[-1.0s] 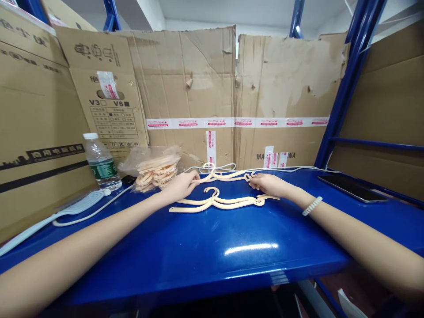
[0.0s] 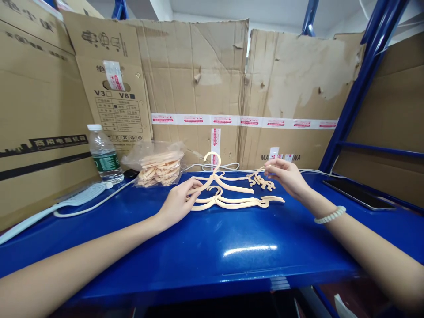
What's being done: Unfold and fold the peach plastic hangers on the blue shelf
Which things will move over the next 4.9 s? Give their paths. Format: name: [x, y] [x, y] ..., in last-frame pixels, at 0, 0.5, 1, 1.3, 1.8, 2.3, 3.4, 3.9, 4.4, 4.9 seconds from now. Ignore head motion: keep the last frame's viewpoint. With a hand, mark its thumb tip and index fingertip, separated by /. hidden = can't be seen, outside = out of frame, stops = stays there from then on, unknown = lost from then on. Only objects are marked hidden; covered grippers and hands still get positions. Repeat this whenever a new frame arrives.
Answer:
peach plastic hanger: [214, 178] [214, 177] [215, 178] [215, 179] [220, 187] stops
right hand: [264, 168]/[266, 167] [257, 178]/[255, 173] [253, 185]/[254, 183] [251, 186]/[254, 186] [250, 193]/[254, 190] [250, 191]/[257, 185] [248, 188]/[254, 187] stops

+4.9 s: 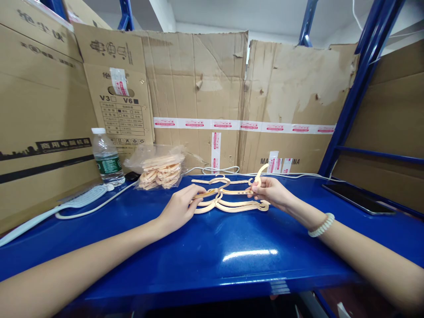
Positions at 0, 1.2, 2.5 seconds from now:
peach plastic hanger: [221, 190] [217, 185] [215, 200]
peach hanger extension arm: [259, 176] [263, 173] [271, 199]
left hand: [200, 197]/[206, 195] [202, 197]/[208, 196] [197, 210]/[197, 210]
right hand: [247, 190]/[253, 187] [249, 187]/[256, 185] [274, 198]/[268, 196]

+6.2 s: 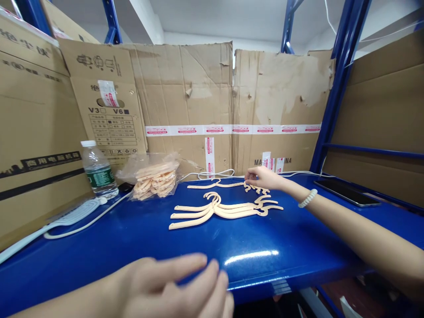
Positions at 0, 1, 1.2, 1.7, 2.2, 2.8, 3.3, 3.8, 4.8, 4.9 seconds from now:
peach plastic hanger: [217, 185] [216, 182] [218, 182] [215, 178] [212, 190] [211, 191] [207, 191] [208, 191] [214, 198] [213, 197]
peach hanger extension arm: hidden hidden hidden hidden [251, 184] [243, 175] [239, 173] [252, 177] [248, 180] [248, 178]
left hand: [207, 305]/[223, 302] [207, 230]/[213, 228] [196, 214]/[202, 207] [194, 200]/[195, 185] [198, 205]/[201, 209] [196, 206]/[200, 210] stops
right hand: [247, 182]/[246, 182] [239, 184]/[241, 183] [242, 184]/[248, 182] [242, 190]/[251, 186] [253, 185]/[247, 185] [249, 172]/[247, 173] [245, 185]/[246, 183] [248, 191]/[248, 189] [244, 195]/[247, 191] [243, 194]/[246, 190]

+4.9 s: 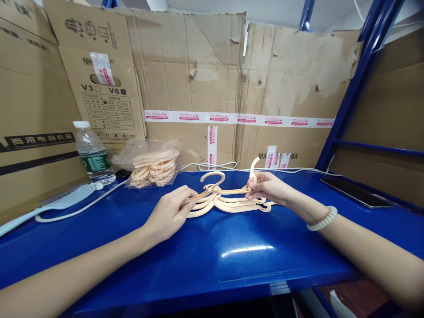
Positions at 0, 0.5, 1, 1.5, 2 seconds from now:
peach plastic hanger: [214, 189] [206, 176] [215, 195] stops
peach hanger extension arm: [253, 171] [255, 165] [268, 189] [268, 196] hidden
left hand: [194, 200]/[198, 203] [195, 194]/[198, 192] [194, 208]/[193, 212] [193, 220]/[194, 222] [205, 223]/[207, 204]
right hand: [246, 188]/[250, 184] [245, 179]/[247, 176] [273, 187]/[269, 185] [275, 209]/[279, 205] [241, 199]/[235, 189]

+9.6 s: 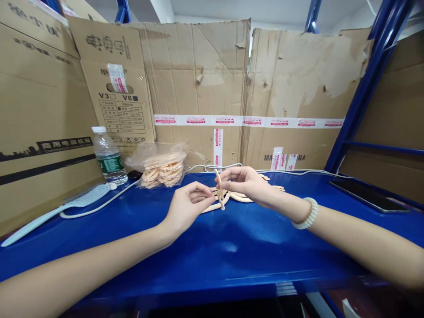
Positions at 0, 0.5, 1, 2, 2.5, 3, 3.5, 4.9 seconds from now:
peach plastic hanger: [229, 195] [229, 195] [229, 195] [226, 189] [233, 188] [242, 183] [245, 184] [246, 185]
peach hanger extension arm: [220, 188] [219, 189] [215, 190] [191, 185] [177, 189] [178, 186] stops
left hand: [220, 198]/[212, 196] [215, 198]/[213, 193] [220, 201]/[219, 194] [203, 189]/[203, 192] [199, 192]/[195, 193] [197, 192]/[190, 193] [195, 193]/[190, 195] [197, 194]/[192, 197]
right hand: [218, 188]/[216, 183] [221, 184]/[218, 180] [217, 182]/[214, 182] [234, 191]/[237, 190] [240, 194]/[240, 190] [248, 188]/[249, 186] [250, 188]/[250, 185] [251, 188]/[250, 186]

